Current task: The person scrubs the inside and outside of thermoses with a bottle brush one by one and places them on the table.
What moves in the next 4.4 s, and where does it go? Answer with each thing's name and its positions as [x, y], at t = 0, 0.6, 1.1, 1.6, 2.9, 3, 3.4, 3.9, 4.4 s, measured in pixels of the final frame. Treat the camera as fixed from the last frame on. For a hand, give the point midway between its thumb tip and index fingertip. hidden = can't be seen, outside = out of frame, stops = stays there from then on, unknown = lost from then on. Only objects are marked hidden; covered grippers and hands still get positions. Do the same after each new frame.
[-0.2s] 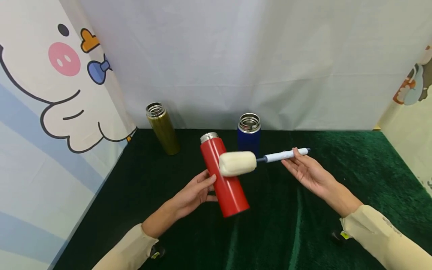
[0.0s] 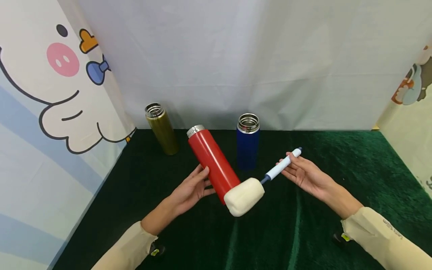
red thermos: [215, 165] [230, 185] [223, 177] [225, 176] [225, 179] [229, 186] [224, 181] [228, 186] [216, 171]
sponge bottle brush with light blue handle: [266, 179] [264, 145] [263, 169] [262, 168] [263, 164] [265, 150] [264, 162] [264, 154] [269, 174]
left hand: [209, 162] [222, 176] [217, 170] [217, 169] [218, 172] [221, 177] [216, 171] [222, 179] [214, 168]
right hand: [282, 153] [286, 143] [284, 149] [283, 151] [285, 150] [288, 146] [285, 152] [286, 149] [284, 155]

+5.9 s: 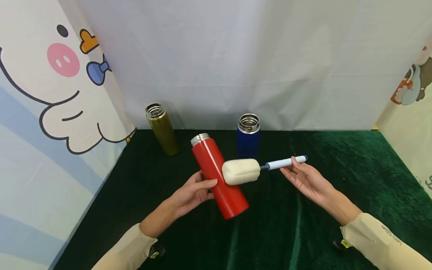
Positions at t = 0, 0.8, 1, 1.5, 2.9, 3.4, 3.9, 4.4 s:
red thermos: [219, 177] [224, 181] [215, 169] [229, 186] [224, 176] [216, 167] [227, 186] [215, 166]
sponge bottle brush with light blue handle: [265, 167] [268, 158] [270, 176] [270, 150] [264, 167] [269, 173] [268, 147] [271, 175]
left hand: [216, 171] [218, 173] [212, 164] [223, 178] [218, 169] [213, 163] [222, 177] [212, 161]

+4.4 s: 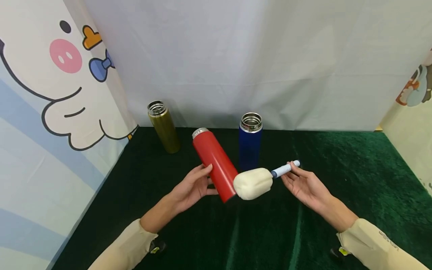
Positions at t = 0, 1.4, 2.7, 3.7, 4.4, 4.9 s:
red thermos: [217, 165] [221, 176] [213, 164] [219, 168] [208, 155] [195, 136]
sponge bottle brush with light blue handle: [272, 175] [266, 157] [274, 183] [271, 182] [280, 178] [306, 166]
left hand: [213, 160] [215, 169] [206, 157] [211, 161] [207, 154] [196, 137]
right hand: [283, 160] [284, 153] [288, 157] [290, 154] [298, 156] [324, 157]

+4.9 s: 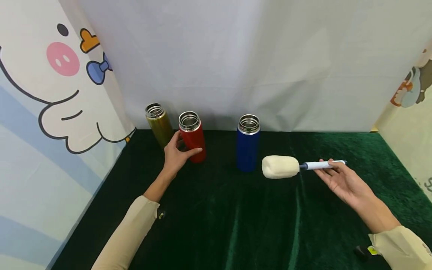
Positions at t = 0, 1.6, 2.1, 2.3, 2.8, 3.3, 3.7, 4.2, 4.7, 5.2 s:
blue thermos: [248, 144] [248, 144] [247, 150] [243, 163] [243, 172] [243, 173] [243, 174] [243, 174] [237, 165] [236, 166]
sponge bottle brush with light blue handle: [304, 167] hidden hidden hidden [300, 125] [269, 114] [247, 133] [247, 157] [272, 147] [286, 137]
left hand: [194, 138] [240, 146] [241, 152] [239, 165] [238, 173] [238, 172] [238, 173] [237, 176] [226, 172] [225, 172]

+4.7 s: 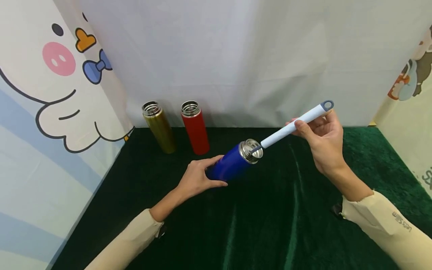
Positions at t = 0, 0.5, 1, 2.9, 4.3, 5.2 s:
sponge bottle brush with light blue handle: [267, 143] [281, 133] [253, 150] [262, 140] [254, 150] [265, 144]
right hand: [295, 121] [309, 109] [266, 129] [281, 116] [270, 130] [285, 120]

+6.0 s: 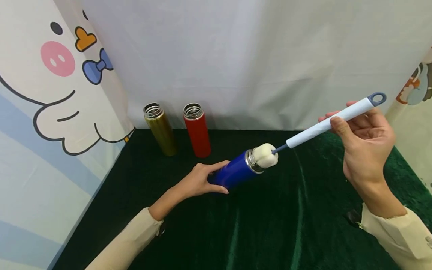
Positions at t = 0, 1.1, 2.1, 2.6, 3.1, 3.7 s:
sponge bottle brush with light blue handle: [299, 139] [275, 150] [260, 157] [299, 138] [281, 148] [261, 159]
right hand: [326, 113] [289, 133] [280, 135] [326, 112] unknown

